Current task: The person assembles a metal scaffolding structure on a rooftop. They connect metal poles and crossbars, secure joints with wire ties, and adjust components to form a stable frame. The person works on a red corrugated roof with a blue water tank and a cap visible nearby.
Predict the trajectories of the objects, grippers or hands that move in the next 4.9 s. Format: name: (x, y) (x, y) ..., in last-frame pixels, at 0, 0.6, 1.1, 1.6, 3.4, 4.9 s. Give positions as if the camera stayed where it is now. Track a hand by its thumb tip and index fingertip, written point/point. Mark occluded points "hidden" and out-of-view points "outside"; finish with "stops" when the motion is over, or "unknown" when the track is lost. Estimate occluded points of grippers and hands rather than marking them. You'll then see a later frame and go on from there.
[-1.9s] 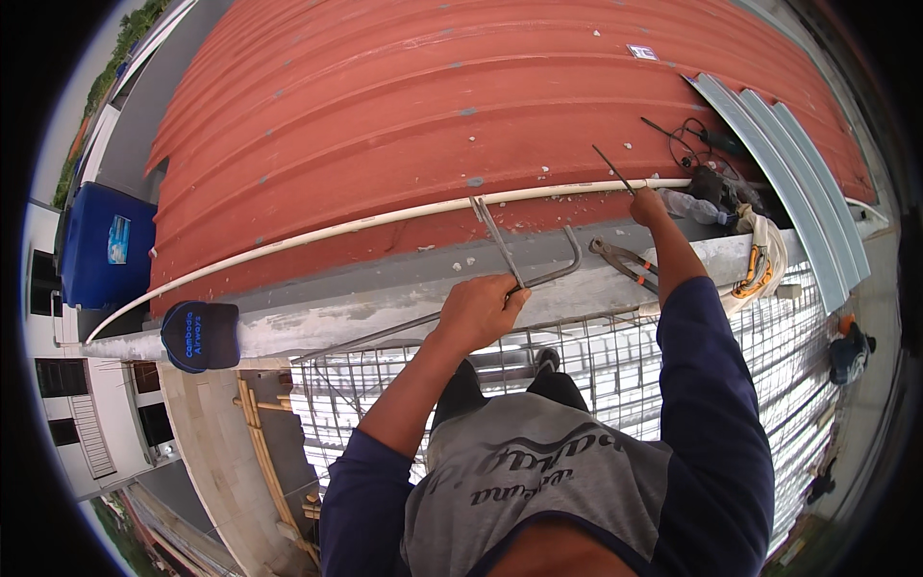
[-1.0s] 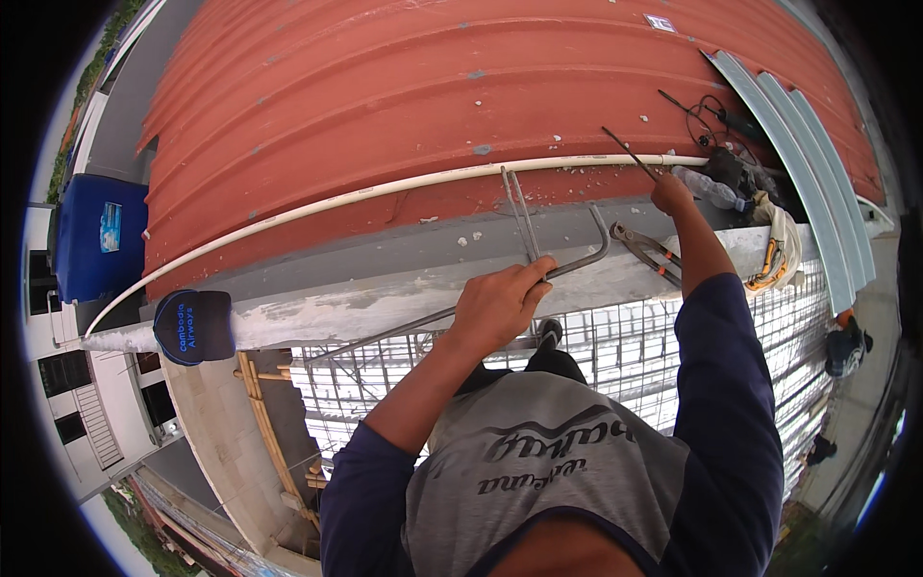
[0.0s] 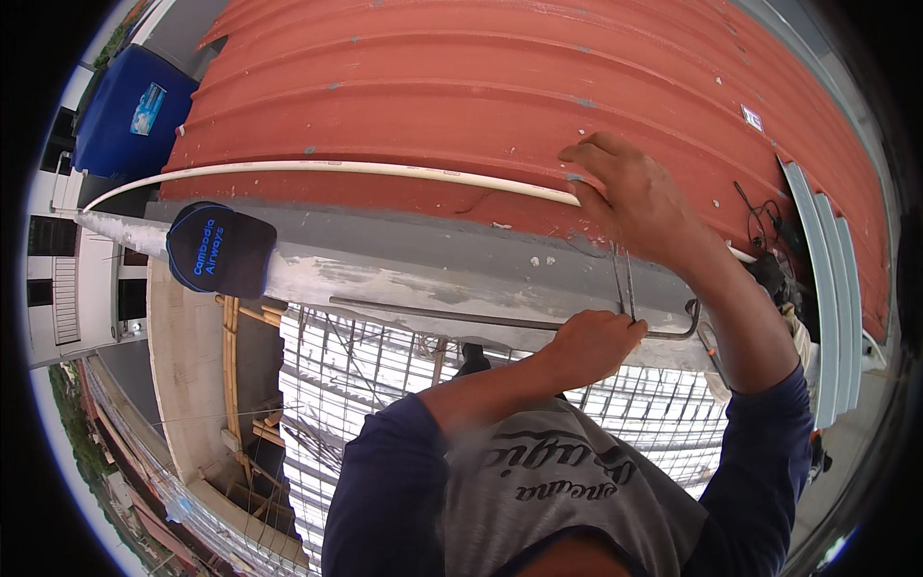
long hooked steel rebar: (522, 323) (478, 326) (477, 322) (506, 290) (557, 312) (538, 310)
rectangular steel stirrup: (623, 281) (630, 249) (635, 249) hidden (624, 259) (621, 266)
thin tie wire: (473, 203) (471, 208) (492, 217) hidden hidden (632, 336)
left hand: (627, 346)/(629, 335) (635, 378)/(651, 351) (645, 372)/(661, 351) (660, 334)/(670, 313) (639, 329)/(639, 311) (627, 328)/(629, 309)
right hand: (584, 181)/(572, 157) (484, 203)/(485, 193) (500, 206)/(504, 204) (528, 218)/(524, 213) unknown

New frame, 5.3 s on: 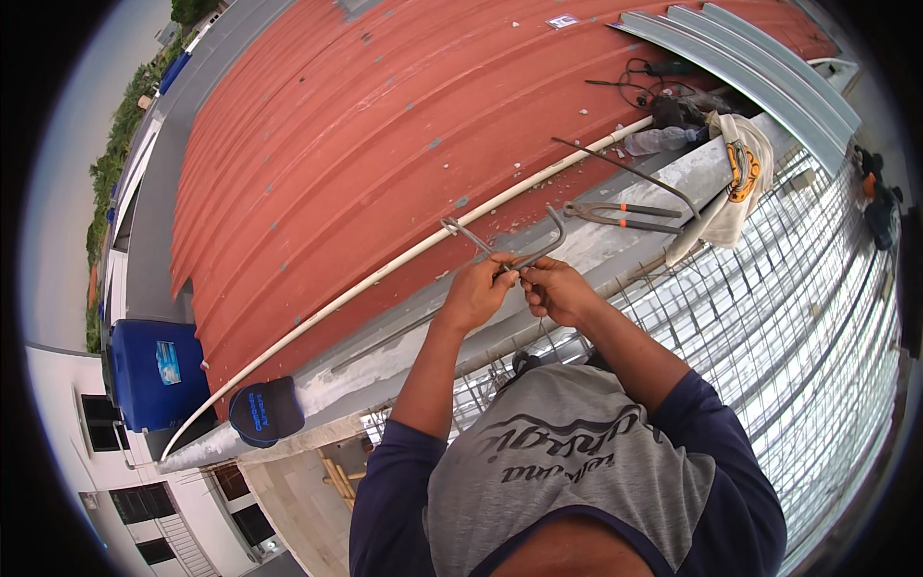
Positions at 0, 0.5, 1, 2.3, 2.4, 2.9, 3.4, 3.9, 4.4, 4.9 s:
long hooked steel rebar: (437, 312) (438, 314) (439, 313) (439, 333) (440, 333) (443, 333) (444, 334) (450, 334) (453, 331) (453, 324)
rectangular steel stirrup: (473, 238) (477, 241) (476, 240) (485, 243) (486, 244) (486, 247) (485, 252) (515, 240) stops
thin tie wire: (521, 277) (522, 279) (520, 275) (523, 285) (525, 286) (527, 290) (526, 289) (532, 285) (537, 286) (563, 261)
left hand: (513, 275)/(512, 264) (518, 280)/(514, 269) (519, 273)/(511, 265) (517, 284)/(528, 264) (520, 286)/(530, 265) (519, 287)/(508, 283) (519, 286)/(517, 289) (526, 287)/(525, 280) (529, 285)/(529, 281) (550, 277)/(554, 272)
right hand: (526, 271)/(521, 270) (531, 275)/(527, 277) (526, 278)/(520, 283) (523, 289)/(523, 292) (524, 290)/(524, 293) (527, 291)/(528, 291) (533, 291)/(532, 287) (539, 292)/(542, 288) (542, 289)/(542, 285) (568, 269)/(568, 265)

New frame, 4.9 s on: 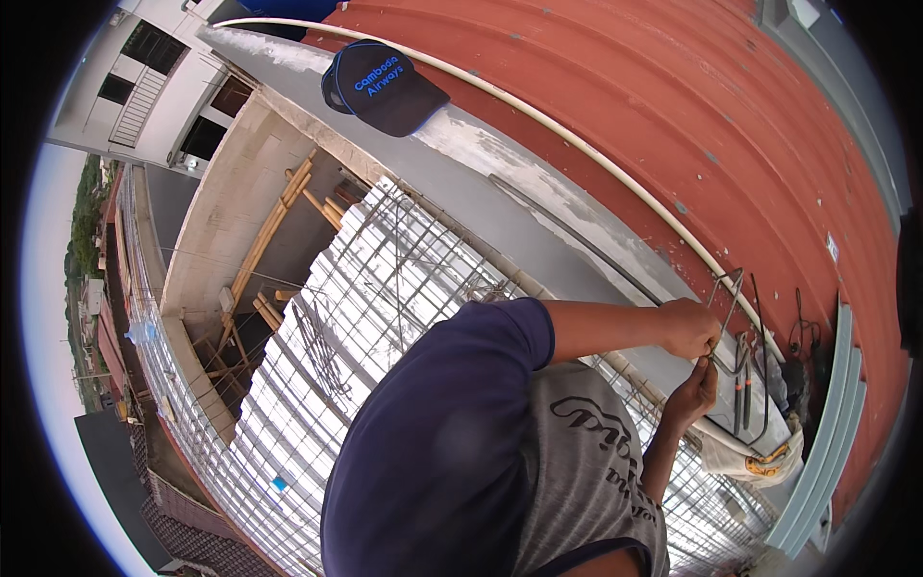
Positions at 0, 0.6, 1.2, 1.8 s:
long hooked steel rebar: (613, 264) (631, 284) (639, 295) (636, 282)
thin tie wire: (711, 355) (704, 361) (691, 354) (695, 351)
left hand: (701, 351)/(701, 350) (707, 365)/(696, 347) (687, 350)/(689, 342) (699, 339)/(699, 323)

